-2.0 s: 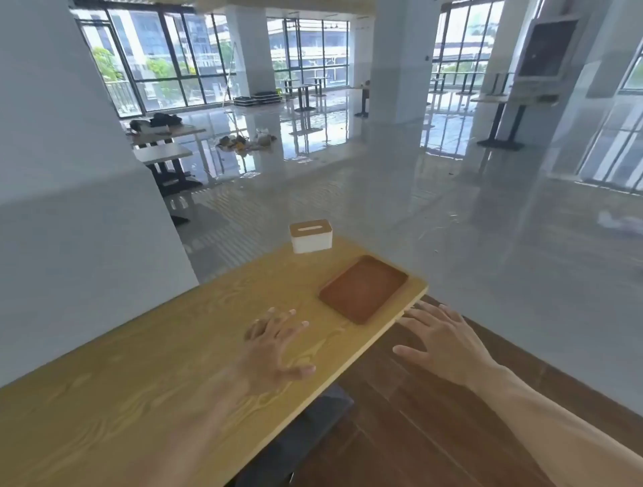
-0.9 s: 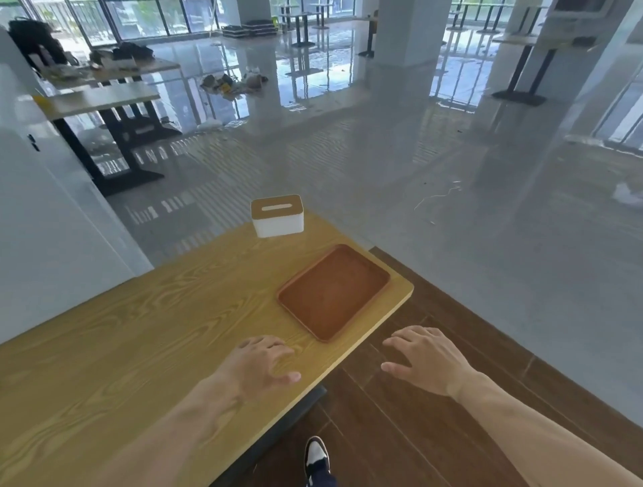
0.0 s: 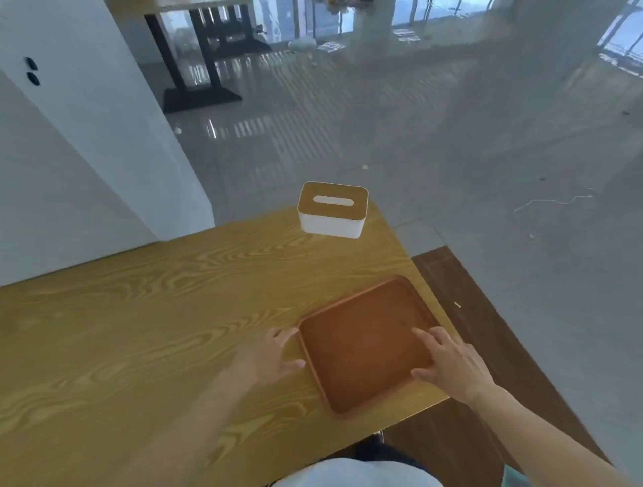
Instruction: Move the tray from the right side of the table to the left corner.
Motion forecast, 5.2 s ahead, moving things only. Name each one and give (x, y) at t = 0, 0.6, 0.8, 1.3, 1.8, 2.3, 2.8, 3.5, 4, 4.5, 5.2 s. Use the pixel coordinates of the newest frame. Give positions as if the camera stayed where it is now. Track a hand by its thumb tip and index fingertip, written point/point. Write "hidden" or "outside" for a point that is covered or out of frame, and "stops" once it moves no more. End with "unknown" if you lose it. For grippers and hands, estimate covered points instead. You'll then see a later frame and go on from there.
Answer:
brown rectangular tray: (369, 344) (377, 342) (377, 343) (358, 338) (255, 380) outside outside (68, 389) (102, 329) (119, 307) (110, 304)
left hand: (304, 362)/(293, 327) (314, 352)/(295, 312) (312, 364)/(298, 314) (286, 373)/(274, 318) (165, 463)/(130, 407) outside outside outside (17, 342)/(25, 304) (48, 310)/(57, 299) (54, 359)/(35, 334)
right hand: (409, 369)/(416, 324) (435, 369)/(441, 320) (435, 374)/(438, 323) (423, 362)/(417, 314) (337, 370)/(319, 319) (198, 469)/(180, 397) (135, 478)/(132, 400) (150, 396)/(157, 339) (154, 358)/(169, 307) (160, 335)/(182, 292) (150, 333)/(180, 289)

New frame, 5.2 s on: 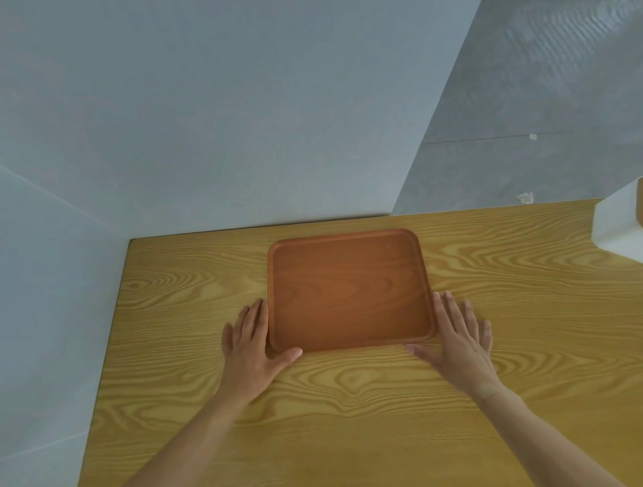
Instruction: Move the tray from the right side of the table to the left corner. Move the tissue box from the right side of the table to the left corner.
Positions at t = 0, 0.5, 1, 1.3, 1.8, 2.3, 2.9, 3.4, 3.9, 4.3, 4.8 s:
brown rectangular tray: (350, 290) (344, 276) (343, 269) stops
white tissue box with wooden lid: (621, 221) (621, 221) (621, 221) (621, 221) (621, 221) (621, 221) (621, 221) (621, 221) (631, 227) (603, 231) (619, 231)
left hand: (299, 347)/(262, 302) (294, 334)/(259, 290) (293, 324)/(258, 281) (299, 307)/(281, 276) (484, 418)/(464, 362) outside outside outside/(640, 309) outside (634, 246)/outside outside
right hand: (406, 346)/(439, 293) (400, 326)/(431, 277) (397, 317)/(427, 269) (418, 322)/(433, 297) (609, 472)/(602, 434) outside outside outside outside outside outside

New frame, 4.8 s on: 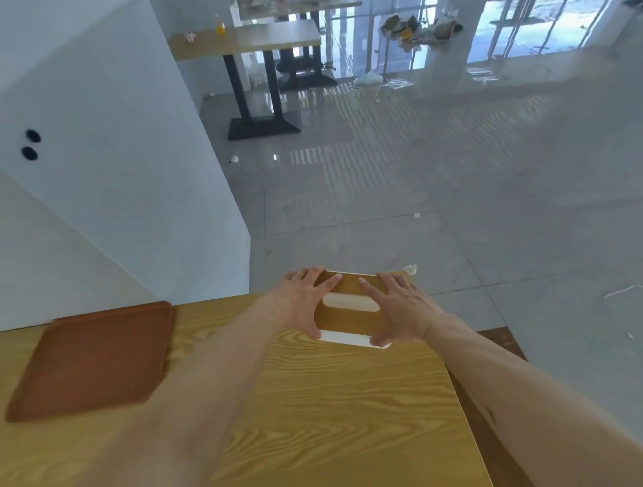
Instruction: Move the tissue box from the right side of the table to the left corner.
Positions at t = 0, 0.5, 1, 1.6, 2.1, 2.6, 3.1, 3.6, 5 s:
white tissue box with wooden lid: (352, 307) (271, 360) outside outside outside outside outside outside outside
left hand: (319, 335)/(339, 271) (227, 429)/(224, 334) outside outside outside outside outside outside outside
right hand: (371, 341)/(361, 274) (294, 409)/(257, 327) outside outside outside outside outside outside outside

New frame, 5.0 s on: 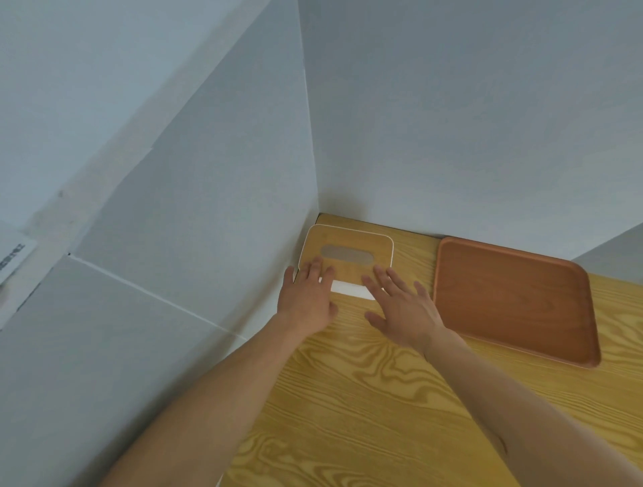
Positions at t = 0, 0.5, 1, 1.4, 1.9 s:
white tissue box with wooden lid: (347, 260) (345, 234) (347, 225) stops
left hand: (330, 299)/(330, 263) (329, 268)/(329, 236) (331, 264)/(331, 227) (334, 263)/(333, 226) (345, 262)/(333, 226)
right hand: (366, 310)/(366, 273) (362, 279)/(363, 245) (362, 271)/(364, 236) (364, 269)/(365, 234) (366, 274)/(368, 239)

